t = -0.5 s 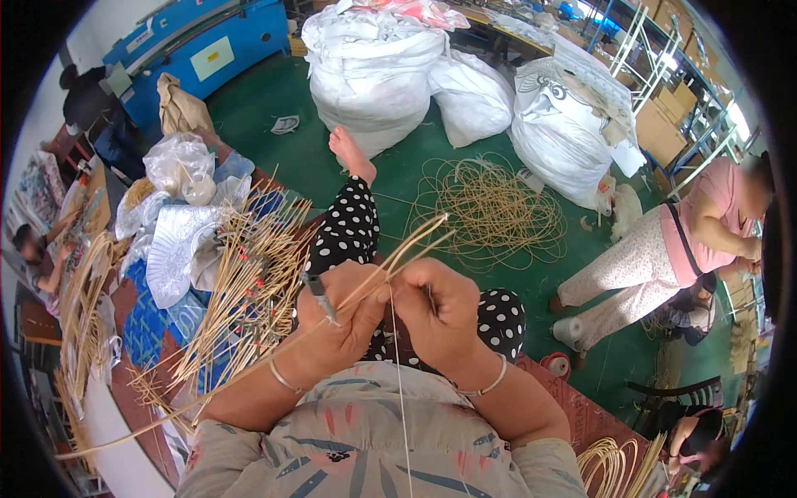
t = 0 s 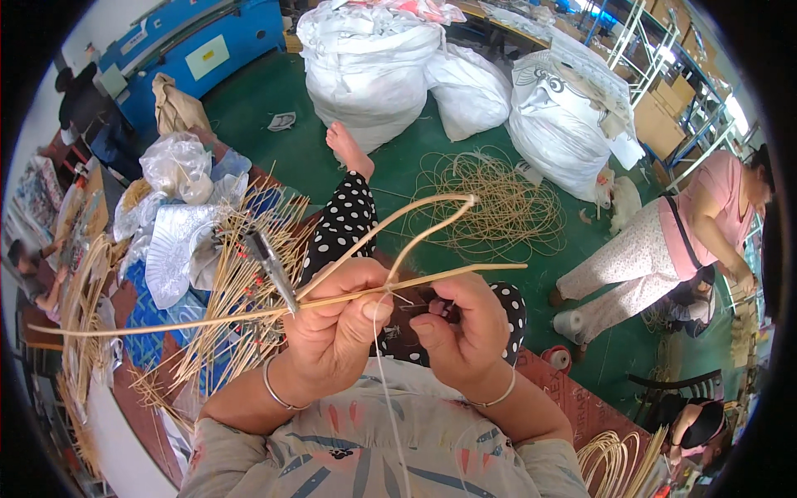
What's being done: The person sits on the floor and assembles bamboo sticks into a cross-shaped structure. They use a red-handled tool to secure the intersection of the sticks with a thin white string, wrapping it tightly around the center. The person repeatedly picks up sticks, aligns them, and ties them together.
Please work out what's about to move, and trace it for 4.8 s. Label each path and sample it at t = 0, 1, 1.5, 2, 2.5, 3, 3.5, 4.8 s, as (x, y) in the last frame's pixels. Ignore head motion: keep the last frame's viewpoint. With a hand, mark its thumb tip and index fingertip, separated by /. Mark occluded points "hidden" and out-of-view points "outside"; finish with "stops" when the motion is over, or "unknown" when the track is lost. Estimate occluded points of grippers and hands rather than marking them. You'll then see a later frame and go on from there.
bamboo stick frame with bent loop: (311, 304) (317, 310) (327, 315) (320, 317) (316, 321) (342, 308) (341, 236) (138, 423)
metal spring clip: (274, 269) (284, 284) (293, 300) (303, 287) (314, 288) (387, 310) (374, 287) hidden
small red-handled snips: (436, 308) (428, 297) (404, 286) (428, 310) (410, 296) (407, 275) (395, 256) hidden
thin white string: (384, 380) (376, 380) (377, 379) (396, 387) (342, 420) (278, 454) stops
left hand: (378, 308)/(387, 278) (381, 296)/(392, 258) (398, 297)/(403, 264) (402, 305)/(416, 284) (400, 308)/(413, 290) (425, 353)/(420, 351) (410, 346)/(403, 340) (95, 364)/(107, 357)
right hand: (410, 320)/(437, 289) (404, 307)/(430, 275) (403, 300)/(423, 277) (413, 331)/(441, 296) (415, 315)/(428, 280) (400, 307)/(397, 275) (372, 281)/(388, 257) (336, 300)/(337, 294)

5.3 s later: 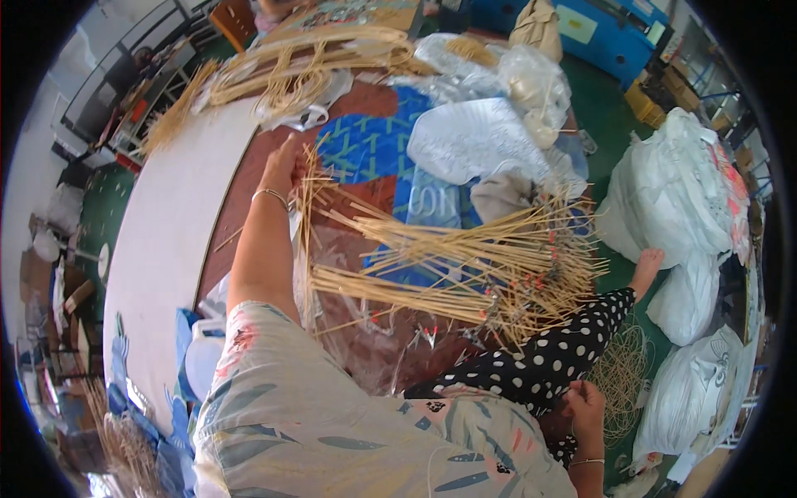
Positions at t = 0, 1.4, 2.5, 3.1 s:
bundle of tied bamboo frames: (306, 218) (285, 230) (274, 214) (672, 305)
left hand: (290, 138)/(300, 158) (298, 264)/(298, 268) (306, 256)/(307, 263) (562, 364)/(561, 355)
right hand: (572, 393)/(571, 388) (565, 408)/(564, 404) (559, 416)/(558, 415) (617, 332)/(616, 317)

